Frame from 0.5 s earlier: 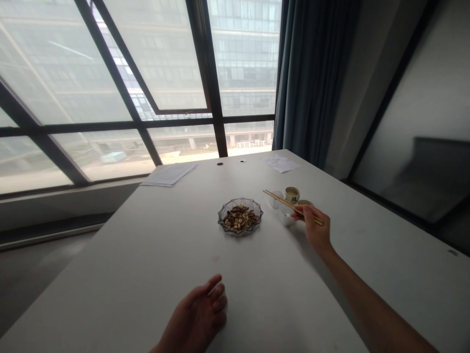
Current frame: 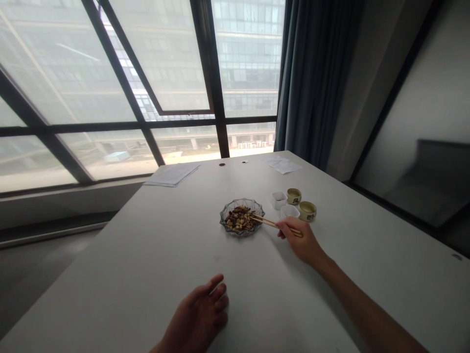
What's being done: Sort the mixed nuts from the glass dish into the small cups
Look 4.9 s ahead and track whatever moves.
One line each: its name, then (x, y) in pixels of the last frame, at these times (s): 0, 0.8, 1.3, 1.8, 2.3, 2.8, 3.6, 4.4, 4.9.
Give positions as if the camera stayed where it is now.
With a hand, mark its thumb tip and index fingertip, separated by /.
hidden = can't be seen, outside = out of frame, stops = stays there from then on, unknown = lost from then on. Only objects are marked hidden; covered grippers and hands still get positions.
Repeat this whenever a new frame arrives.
pair of wooden chopsticks: (275, 225) (277, 221) (272, 223) (272, 223) (269, 227) (266, 227) (275, 224) (305, 208) (277, 222)
right hand: (279, 223)/(277, 233) (284, 219)/(278, 223) (278, 220)/(272, 227) (274, 221)/(271, 231) (271, 226)/(270, 237) (270, 228)/(270, 240) (280, 228)/(273, 233) (317, 203)/(307, 208) (281, 221)/(275, 225)

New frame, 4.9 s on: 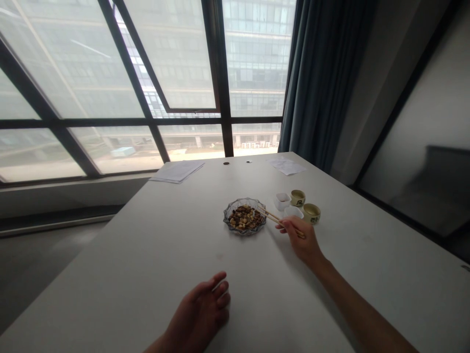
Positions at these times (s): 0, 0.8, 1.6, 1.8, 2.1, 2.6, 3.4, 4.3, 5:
pair of wooden chopsticks: (281, 223) (273, 222) (310, 210) (309, 210) (307, 211) (283, 225) (277, 230) (278, 232) (251, 228)
right hand: (285, 222)/(278, 226) (275, 220)/(274, 231) (319, 208)/(311, 211) (319, 207)/(312, 211) (319, 210)/(310, 213) (290, 224)/(283, 228) (285, 230)/(278, 235) (286, 231)/(278, 234) (253, 230)/(245, 232)

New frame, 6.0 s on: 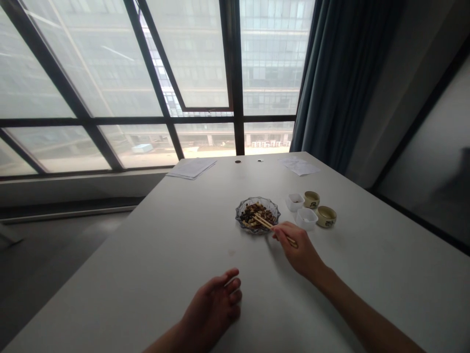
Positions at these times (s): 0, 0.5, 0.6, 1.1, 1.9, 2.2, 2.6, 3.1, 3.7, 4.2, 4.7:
pair of wooden chopsticks: (275, 229) (271, 227) (271, 228) (272, 230) (272, 231) (272, 229) (273, 227) (286, 222) (292, 221) (294, 220) (285, 225)
right hand: (275, 229)/(271, 239) (272, 228)/(268, 235) (272, 228)/(268, 235) (275, 231)/(269, 236) (274, 230)/(271, 240) (274, 227)/(271, 238) (278, 227)/(272, 235) (294, 215)/(285, 222) (297, 214)/(291, 223) (301, 214)/(294, 222) (297, 214)/(287, 224)

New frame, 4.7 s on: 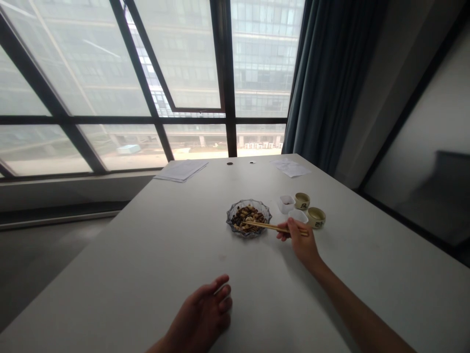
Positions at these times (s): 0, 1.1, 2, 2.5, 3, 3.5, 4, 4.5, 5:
pair of wooden chopsticks: (277, 228) (268, 232) (267, 232) (267, 232) (268, 230) (296, 209) (355, 206) (338, 201) (281, 221)
right hand: (288, 217)/(279, 227) (272, 229)/(268, 239) (269, 227)/(267, 241) (268, 229)/(268, 242) (271, 228)/(268, 238) (305, 204)/(296, 208) (361, 192)/(356, 201) (344, 188)/(335, 197) (283, 215)/(279, 227)

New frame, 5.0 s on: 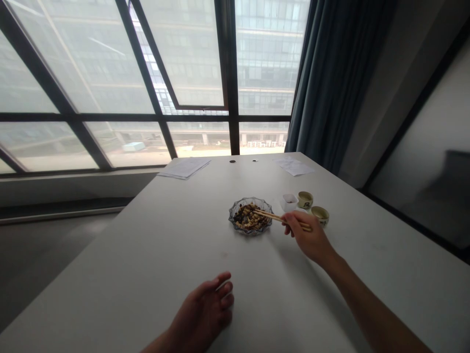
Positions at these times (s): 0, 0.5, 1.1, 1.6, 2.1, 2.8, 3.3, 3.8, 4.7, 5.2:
pair of wooden chopsticks: (283, 220) (275, 223) (274, 224) (271, 226) (276, 223) (347, 196) (342, 194) (294, 213) (271, 219) (269, 219)
right hand: (286, 213)/(282, 226) (277, 220)/(274, 230) (275, 222)/(273, 234) (273, 224)/(270, 232) (281, 217)/(275, 222) (357, 185)/(353, 195) (350, 185)/(345, 192) (297, 205)/(291, 211) (272, 218)/(268, 224) (271, 221)/(265, 225)

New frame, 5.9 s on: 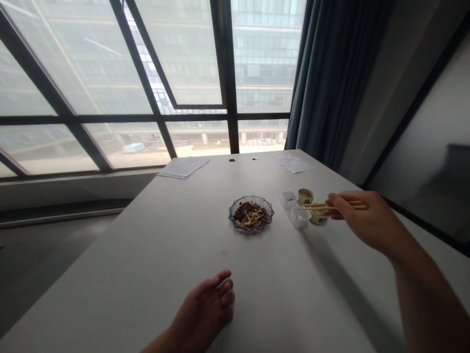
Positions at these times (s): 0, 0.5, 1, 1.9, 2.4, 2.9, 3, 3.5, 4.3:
pair of wooden chopsticks: (333, 207) (296, 209) (280, 217) (331, 191) (332, 193) (321, 193) (309, 197) (285, 214) (284, 214)
right hand: (325, 199)/(326, 202) (294, 202)/(289, 208) (278, 211)/(277, 222) (335, 181)/(330, 189) (333, 183)/(330, 191) (326, 184)/(320, 191) (314, 189)/(307, 195) (285, 209)/(281, 214) (287, 206)/(282, 214)

